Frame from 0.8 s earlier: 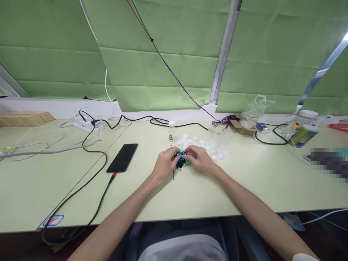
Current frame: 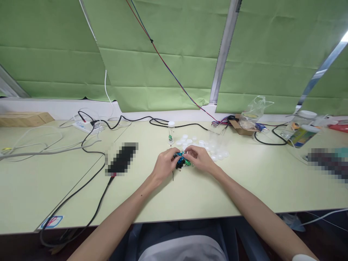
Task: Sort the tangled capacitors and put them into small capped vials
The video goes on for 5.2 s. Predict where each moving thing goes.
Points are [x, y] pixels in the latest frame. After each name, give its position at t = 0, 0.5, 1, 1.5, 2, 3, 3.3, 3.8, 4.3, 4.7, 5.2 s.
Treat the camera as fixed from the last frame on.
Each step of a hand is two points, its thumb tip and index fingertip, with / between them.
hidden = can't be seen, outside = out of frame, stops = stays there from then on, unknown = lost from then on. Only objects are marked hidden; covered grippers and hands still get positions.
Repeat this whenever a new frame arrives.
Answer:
right hand: [184, 155]/[185, 155] [185, 153]/[189, 162] [184, 155]/[185, 155] [185, 153]/[187, 157] [185, 154]/[188, 161] [186, 152]/[190, 163] [183, 156]/[184, 154] [185, 152]/[190, 162] [183, 156]/[184, 155] [185, 153]/[190, 162] [184, 155]/[186, 159]

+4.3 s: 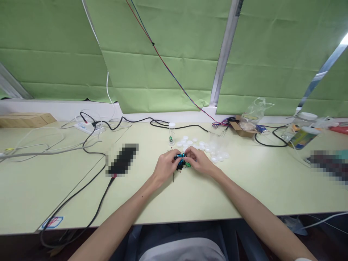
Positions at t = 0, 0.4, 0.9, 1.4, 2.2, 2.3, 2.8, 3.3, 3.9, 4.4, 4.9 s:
right hand: [184, 158]/[185, 156] [186, 154]/[190, 163] [185, 156]/[187, 160] [184, 157]/[184, 156] [184, 157]/[184, 155] [184, 159]/[184, 154] [186, 154]/[189, 162] [185, 156]/[186, 158] [184, 158]/[184, 156] [185, 156]/[185, 159] [185, 155]/[189, 162]

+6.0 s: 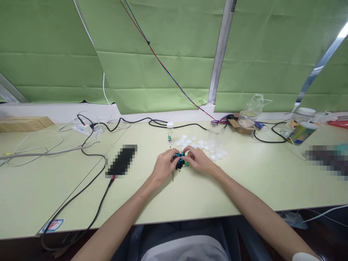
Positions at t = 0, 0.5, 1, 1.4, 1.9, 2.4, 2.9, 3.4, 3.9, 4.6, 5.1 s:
left hand: [179, 157]/[180, 156] [178, 157]/[180, 155] [180, 158]/[180, 156] [179, 157]/[180, 156] [179, 157]/[180, 156] [179, 158]/[181, 156] [179, 157]/[181, 156] [179, 158]/[181, 156] [180, 158]/[181, 157] [177, 155]/[181, 148] [184, 155]/[182, 157]
right hand: [183, 158]/[183, 155] [182, 158]/[182, 155] [184, 154]/[188, 162] [182, 158]/[182, 156] [183, 155]/[185, 159] [184, 154]/[187, 161] [183, 157]/[183, 156] [183, 155]/[185, 159] [181, 158]/[183, 158] stops

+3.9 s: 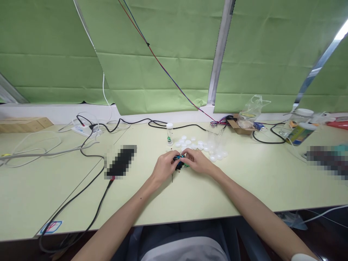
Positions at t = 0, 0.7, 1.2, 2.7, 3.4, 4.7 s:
bunch of blue capacitors: [179, 157] [180, 156] [179, 155] [172, 154] [173, 154] [170, 150]
clear vial with white cap: hidden hidden hidden hidden [203, 144] [183, 152]
small teal capacitor cluster: hidden [183, 153] [181, 155] [195, 161] stops
left hand: [179, 159]/[181, 158] [177, 156]/[180, 149] [183, 156]/[181, 158] [176, 154]/[175, 155] [176, 154]/[175, 155] [175, 149]/[172, 151]
right hand: [181, 159]/[182, 159] [182, 155]/[183, 157] [181, 158]/[182, 158] [196, 141]/[200, 133] [198, 138]/[202, 137] [182, 143]/[185, 140]

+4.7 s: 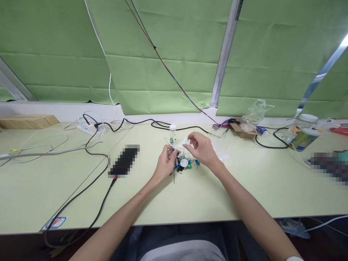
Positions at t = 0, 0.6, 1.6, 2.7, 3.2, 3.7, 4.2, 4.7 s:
bunch of blue capacitors: [173, 151] [173, 151] [177, 155] [178, 155] [179, 155] [180, 156] [182, 158] [183, 159]
right hand: [185, 145]/[188, 142] [181, 145]/[181, 143] [184, 151]/[187, 150] [180, 162]/[182, 158] stops

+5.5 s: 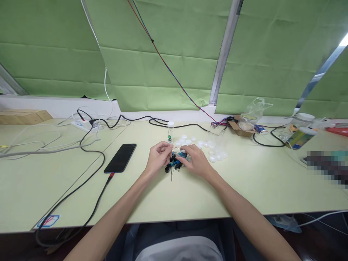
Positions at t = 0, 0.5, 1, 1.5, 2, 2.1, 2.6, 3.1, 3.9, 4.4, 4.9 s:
bunch of blue capacitors: [182, 155] [183, 155] [183, 155] [183, 155] [183, 154] [183, 155] [187, 159] [181, 167] [183, 168] [190, 168] hidden
clear vial with white cap: [182, 154] [182, 154] [182, 155] [182, 155] [181, 153] [181, 153] [181, 160] [180, 160] [181, 162] [187, 162] [186, 154]
left hand: [175, 145]/[172, 150] [176, 145]/[172, 150] [175, 146]/[172, 150] [175, 146]/[173, 150] [171, 142]/[174, 144] [172, 142]/[174, 144] [175, 146]/[180, 149] [177, 148]/[180, 152] [177, 147]/[179, 151] [174, 145]/[175, 150] [177, 148]/[176, 154]
right hand: [178, 157]/[179, 152] [178, 157]/[179, 151] [178, 158]/[178, 150] [178, 158]/[178, 150] [178, 155]/[180, 151] [177, 156]/[179, 152] [177, 158]/[176, 153] [176, 160]/[175, 155] [176, 159]/[176, 153] [182, 148]/[178, 152] [192, 160]/[186, 145]

